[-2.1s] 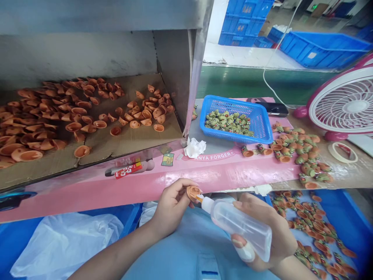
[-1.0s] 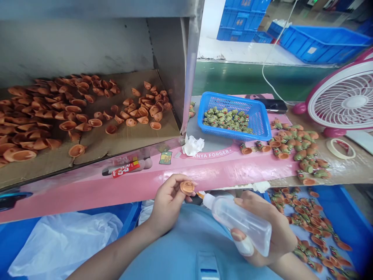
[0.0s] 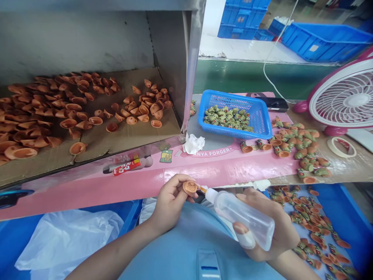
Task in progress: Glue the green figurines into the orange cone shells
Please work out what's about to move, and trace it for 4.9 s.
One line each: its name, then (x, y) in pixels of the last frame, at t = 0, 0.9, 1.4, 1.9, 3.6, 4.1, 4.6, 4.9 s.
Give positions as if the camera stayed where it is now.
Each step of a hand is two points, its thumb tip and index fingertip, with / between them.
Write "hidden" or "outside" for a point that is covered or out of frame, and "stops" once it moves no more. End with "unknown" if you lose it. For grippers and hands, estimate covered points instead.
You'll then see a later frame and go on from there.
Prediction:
clear plastic glue bottle: (241, 215) (234, 215) (242, 217) (239, 217) (200, 154) stops
green figurine: hidden hidden hidden hidden hidden hidden (255, 105) (265, 162)
right hand: (234, 220)/(243, 200) (229, 221)/(234, 200) (235, 222)/(242, 202) (233, 221)/(238, 202) (227, 148)/(228, 132) (234, 107)/(237, 104) (255, 104)/(259, 102) (266, 167)/(266, 150)

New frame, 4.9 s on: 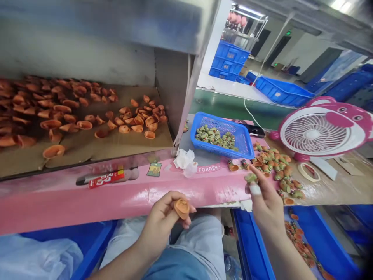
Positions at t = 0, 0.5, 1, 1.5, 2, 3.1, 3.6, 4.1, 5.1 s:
orange cone shell: (182, 208) (203, 231) (207, 236) (209, 234) (209, 231) (207, 232) (206, 231) (205, 229) (205, 258)
green figurine: (251, 178) (222, 235) (218, 241) (218, 236) (217, 234) (216, 234) (215, 233) (215, 229) (217, 263)
left hand: (187, 202)/(187, 202) (207, 230)/(212, 230) (208, 233)/(212, 244) (210, 230)/(215, 238) (208, 228)/(214, 241) (205, 221)/(209, 252) unknown
right hand: (253, 182)/(251, 167) (232, 247)/(222, 226) (228, 258)/(218, 237) (227, 252)/(218, 233) (226, 249)/(217, 232) (224, 245)/(215, 233) (225, 244)/(216, 234) (219, 241)/(215, 227) outside/(227, 275)

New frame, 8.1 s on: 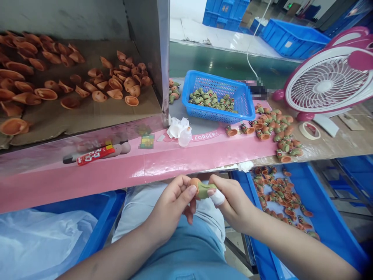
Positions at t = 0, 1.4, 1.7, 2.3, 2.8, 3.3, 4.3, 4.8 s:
orange cone shell: (195, 187) (196, 188) (196, 186) (196, 187) (200, 189) (205, 197) (200, 208) (201, 210)
green figurine: (205, 191) (205, 192) (205, 193) (205, 193) (209, 186) (219, 192) (213, 208) (213, 215)
left hand: (197, 186)/(197, 192) (195, 184)/(198, 194) (195, 184)/(199, 194) (195, 186)/(199, 195) (191, 193)/(198, 189) (202, 188)/(205, 200) (199, 192)/(198, 219) (202, 195)/(196, 219)
right hand: (208, 192)/(217, 200) (204, 193)/(210, 204) (206, 196)/(209, 205) (207, 193)/(211, 205) (215, 173)/(218, 200) (219, 201)/(221, 202) (209, 216)/(218, 220) (209, 226)/(216, 229)

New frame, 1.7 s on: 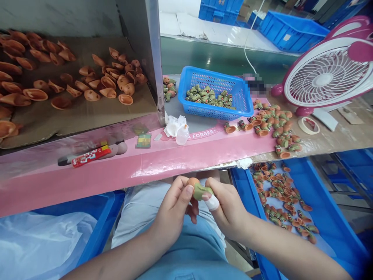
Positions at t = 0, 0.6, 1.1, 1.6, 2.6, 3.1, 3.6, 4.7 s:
orange cone shell: (193, 186) (193, 187) (197, 188) (202, 197) (198, 207) (199, 210) (194, 204) (185, 238)
green figurine: (202, 192) (202, 192) (207, 185) (217, 191) (211, 208) (211, 215) (207, 208) (195, 249)
left hand: (192, 184)/(197, 193) (192, 185)/(197, 194) (189, 193)/(196, 188) (199, 188)/(202, 199) (196, 192)/(196, 219) (199, 195)/(194, 219) (194, 188)/(191, 214) (185, 199)/(206, 183)
right hand: (203, 195)/(207, 204) (203, 192)/(209, 204) (212, 172)/(216, 199) (216, 201)/(219, 201) (206, 216)/(216, 220) (207, 226)/(214, 228) (203, 219)/(212, 220) (190, 268)/(199, 259)

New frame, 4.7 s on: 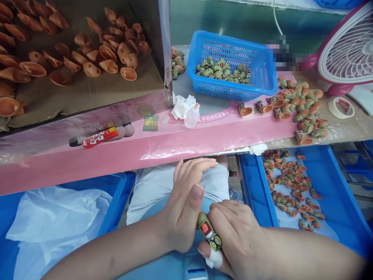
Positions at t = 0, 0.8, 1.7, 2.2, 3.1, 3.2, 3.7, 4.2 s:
clear plastic glue bottle: (192, 117) (192, 117) (192, 117) (192, 117) (192, 117) (192, 117) (189, 118) (229, 137)
orange cone shell: (197, 220) (195, 194) (202, 174) (204, 175) (255, 111) stops
green figurine: (208, 231) (211, 194) (214, 176) (215, 173) (261, 108) stops
orange cone shell: (128, 74) (128, 74) (128, 74) (128, 74) (128, 74) (128, 74) (117, 68) (169, 144)
left hand: (199, 183)/(220, 167) (186, 165)/(195, 160) (205, 178)/(203, 174) (207, 173)/(205, 173) (123, 150)/(122, 138) (107, 129)/(105, 116) (120, 67)/(123, 68) (173, 137)/(167, 132)
right hand: (203, 249)/(210, 238) (205, 203)/(216, 208) (216, 185)/(214, 170) (216, 179)/(215, 167) (255, 118)/(257, 114) (242, 124)/(246, 115) (186, 126)/(190, 113) (232, 146)/(233, 135)

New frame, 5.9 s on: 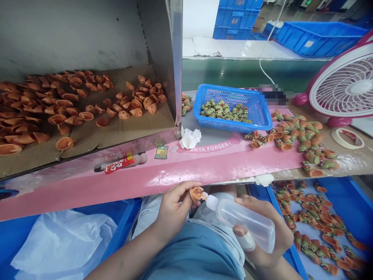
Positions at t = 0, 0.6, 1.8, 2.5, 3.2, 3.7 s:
right hand: (234, 226)/(241, 203) (232, 226)/(241, 203) (231, 223)/(238, 203) (232, 218)/(240, 199) (232, 218)/(241, 198) (231, 221)/(241, 201)

